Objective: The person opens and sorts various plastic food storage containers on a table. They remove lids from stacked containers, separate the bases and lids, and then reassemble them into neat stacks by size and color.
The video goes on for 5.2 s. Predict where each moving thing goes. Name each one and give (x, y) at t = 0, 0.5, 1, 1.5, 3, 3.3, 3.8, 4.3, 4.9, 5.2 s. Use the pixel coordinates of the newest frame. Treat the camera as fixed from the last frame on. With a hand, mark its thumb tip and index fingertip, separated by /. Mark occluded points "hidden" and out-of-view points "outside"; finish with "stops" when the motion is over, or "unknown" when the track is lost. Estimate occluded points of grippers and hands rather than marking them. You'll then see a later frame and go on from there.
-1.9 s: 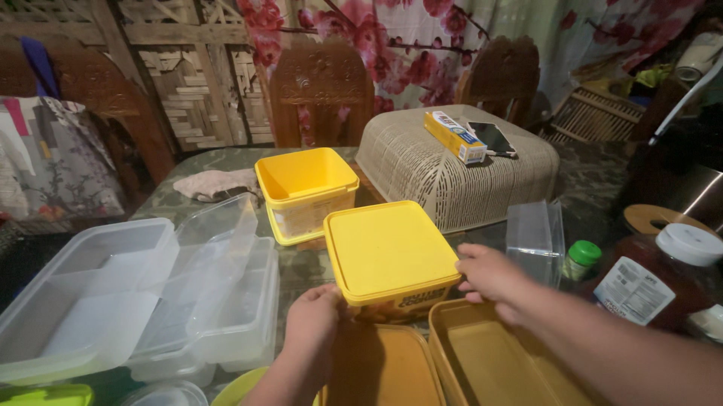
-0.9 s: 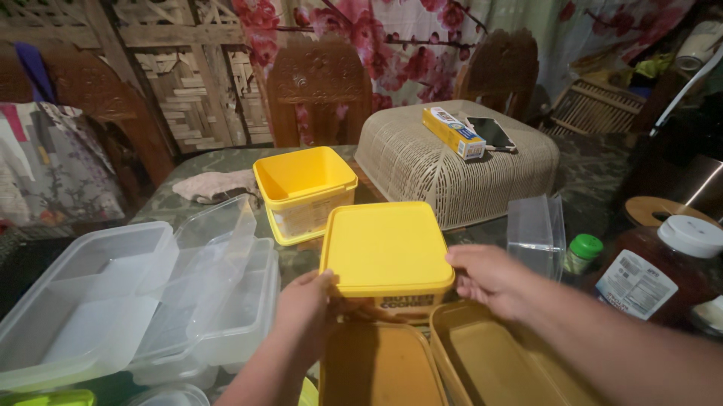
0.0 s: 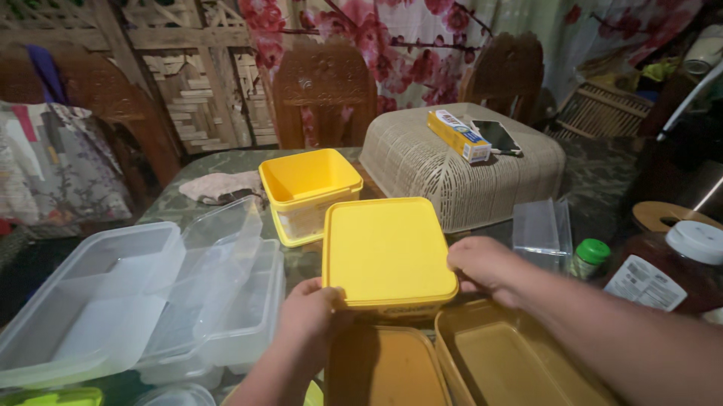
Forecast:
yellow butter cookies tub: (390, 310) (395, 307) (402, 306) (405, 301) (399, 252) (394, 251) (401, 252) stops
plain yellow square lid: (387, 250) (388, 254) (390, 253) (388, 240) (297, 150) (307, 162) (311, 176) (308, 183) stops
tan ice cream tub: (514, 361) (514, 361) (514, 361) (514, 361) (514, 361) (514, 361) (514, 361) (524, 369) (494, 392) (442, 392)
tan ice cream lid with label: (384, 368) (384, 368) (384, 368) (384, 368) (384, 368) (384, 368) (384, 368) (384, 368) outside outside
left hand: (339, 292)/(335, 283) (369, 290)/(327, 243) (392, 316)/(379, 266) (379, 300)/(383, 265) (263, 130)/(273, 132) (291, 166)/(294, 164) (310, 189)/(308, 190) (345, 326)/(321, 289) (334, 333)/(325, 306) (206, 379)/(215, 328)
right hand: (447, 264)/(443, 265) (435, 243)/(435, 239) (418, 221)/(424, 227) (414, 200)/(415, 199) (449, 215)/(439, 213) (452, 231)/(450, 224) (450, 261)/(461, 240) (521, 306)/(522, 282) (531, 361)/(518, 355) (481, 372)/(474, 373)

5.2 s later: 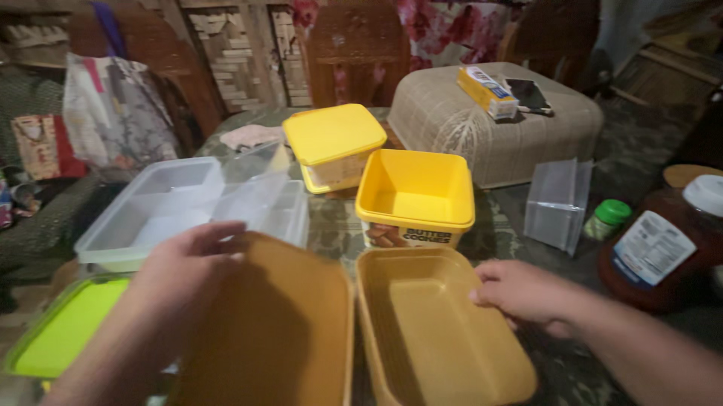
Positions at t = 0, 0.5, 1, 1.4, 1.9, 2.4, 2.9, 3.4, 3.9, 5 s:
yellow butter cookies tub: (415, 201) (415, 201) (415, 201) (410, 202) (429, 207) (433, 190) (456, 193) (456, 193) (456, 193) (440, 191)
plain yellow square lid: (334, 132) (334, 132) (334, 132) (334, 132) (334, 132) (335, 134) (341, 71) (408, 173) (431, 190) (421, 190)
tan ice cream tub: (441, 327) (327, 329) (315, 332) (310, 317) stops
tan ice cream lid with label: (271, 327) (190, 350) hidden hidden hidden hidden hidden hidden hidden hidden
left hand: (242, 262)/(248, 232) (216, 313)/(212, 311) (217, 283)/(217, 292) (261, 233)/(253, 220) (350, 167)/(344, 165) (342, 140)/(338, 141) (351, 111)/(343, 103) (433, 207)/(448, 192) (383, 197)/(371, 193) (381, 218)/(372, 199)
right hand: (468, 295)/(463, 298) (353, 300)/(352, 299) (384, 260)/(390, 254) (420, 233)/(422, 203) (467, 224)/(464, 204) (474, 216)/(469, 220) (473, 144)/(475, 145) (462, 181)/(461, 174) (480, 198)/(480, 193) (476, 213)/(472, 224)

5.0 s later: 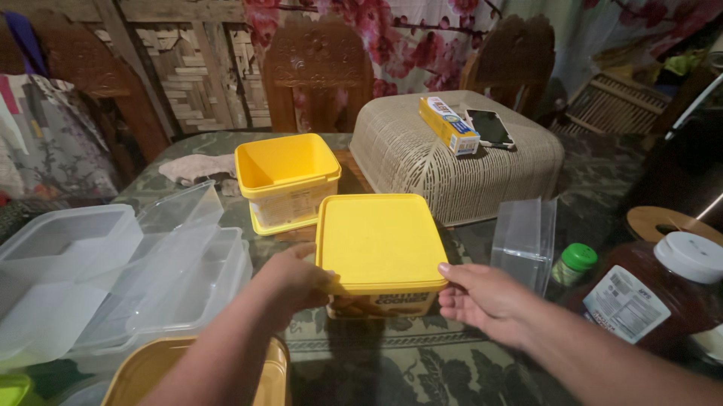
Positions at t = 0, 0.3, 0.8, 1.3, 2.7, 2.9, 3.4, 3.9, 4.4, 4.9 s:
yellow butter cookies tub: (382, 298) (384, 304) (413, 355) (418, 337) (425, 354) (420, 348) (428, 361) (426, 330) (438, 300) (431, 304)
plain yellow square lid: (380, 240) (383, 244) (408, 282) (413, 278) (417, 293) (415, 285) (412, 288) (410, 266) (437, 242) (430, 251)
printed yellow butter cookies lid: (285, 226) (285, 226) (285, 226) (285, 226) (285, 226) (285, 226) (285, 226) (285, 226) (285, 226) (327, 232)
left hand: (332, 277)/(324, 250) (334, 291)/(319, 255) (347, 244)/(334, 259) (345, 214)/(338, 229) (360, 221)/(344, 229) (368, 215)/(342, 208) (398, 372)/(351, 293) (399, 327)/(350, 270) (326, 241)/(314, 192) (302, 210)/(301, 194)
right hand: (443, 267)/(439, 279) (442, 277)/(442, 285) (465, 248)/(465, 271) (444, 212)/(438, 235) (411, 219)/(417, 242) (429, 213)/(430, 237) (476, 309)/(472, 330) (476, 287)/(471, 302) (493, 258)/(506, 254) (415, 234)/(417, 221)

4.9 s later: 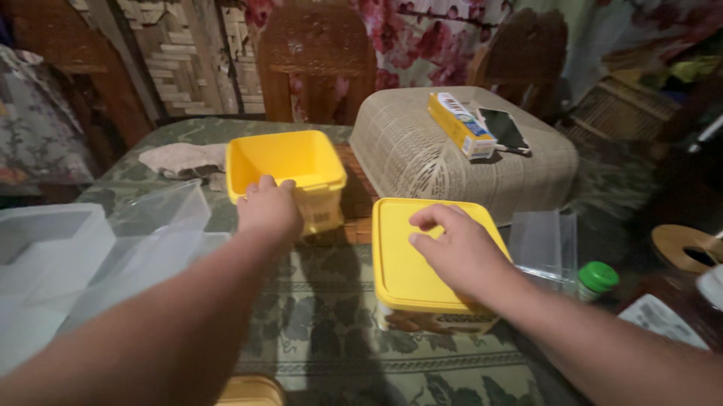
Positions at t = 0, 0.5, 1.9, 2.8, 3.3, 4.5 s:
yellow tub with barcode label: (286, 178) (303, 207) (298, 161) (441, 225) (438, 220) (410, 284)
printed yellow butter cookies lid: (316, 228) (319, 267) (317, 240) (309, 220) (316, 200) (415, 206)
left hand: (289, 206)/(288, 188) (283, 233)/(267, 214) (267, 244)/(270, 241) (266, 238)/(267, 234) (316, 189)/(316, 185) (347, 211)/(310, 178)
right hand: (414, 239)/(416, 223) (359, 194)/(362, 205) (366, 170)/(364, 151) (525, 237)/(520, 225) (528, 205)/(498, 226) (475, 194)/(468, 181)

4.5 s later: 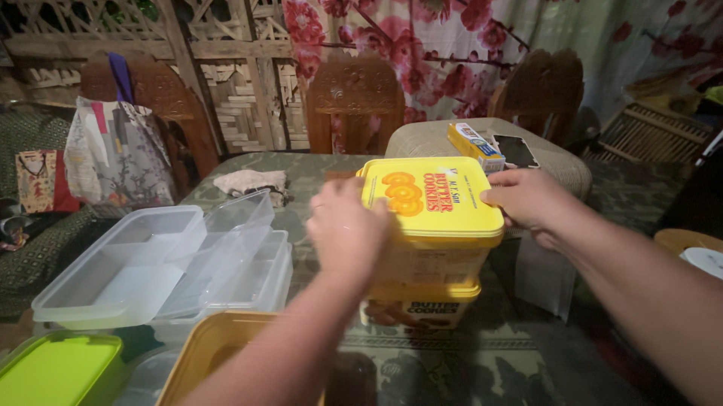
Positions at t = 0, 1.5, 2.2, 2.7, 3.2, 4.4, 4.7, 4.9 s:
yellow tub with barcode label: (427, 257) (430, 252) (427, 270) (427, 271) (418, 270) stops
printed yellow butter cookies lid: (429, 197) (434, 195) (432, 208) (433, 210) (427, 238) stops
tan ice cream tub: (232, 355) (232, 355) (232, 355) (232, 355) (232, 355) (283, 383) (301, 356) (315, 311)
left hand: (380, 201)/(356, 180) (382, 200)/(357, 196) (368, 161)/(357, 178) (373, 160)/(367, 178) (240, 280)/(238, 283) (239, 385)/(245, 383) (251, 345)/(256, 346) (228, 295)/(252, 324)
right hand: (482, 197)/(478, 189) (482, 198)/(478, 219) (454, 159)/(456, 178) (451, 166)/(443, 185) (364, 225)/(358, 224) (340, 378)/(321, 355) (361, 331)/(342, 320) (394, 279)/(386, 271)

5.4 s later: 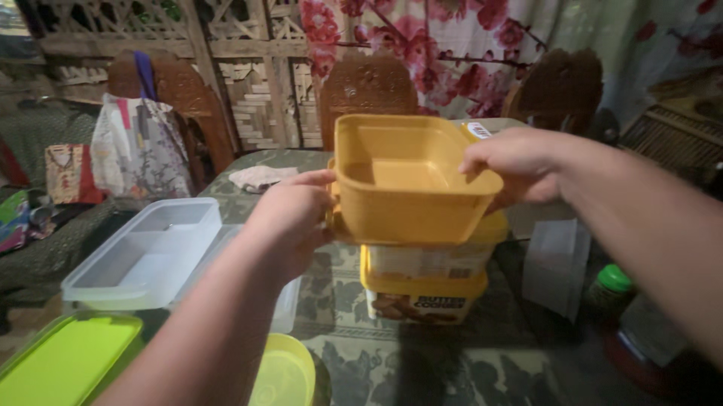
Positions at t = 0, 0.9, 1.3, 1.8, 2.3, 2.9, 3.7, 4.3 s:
tan ice cream tub: (412, 178) (445, 172) (441, 199) stops
tan ice cream lid with label: (345, 226) (341, 156) (392, 120) (350, 160) (372, 156) (423, 148) (436, 151) (436, 155)
left hand: (332, 198)/(345, 174) (307, 116)/(313, 97) (393, 67)/(399, 38) (452, 140)/(452, 129) (458, 138)/(459, 133) (360, 159)/(359, 151) (382, 161)/(375, 150) (391, 164)/(377, 133)
right hand: (460, 168)/(449, 171) (484, 163)/(478, 168) (484, 81)/(479, 111) (455, 121)/(458, 145) (444, 153)/(439, 150) (472, 133)/(462, 141) (485, 145)/(484, 151) (485, 149)/(486, 130)

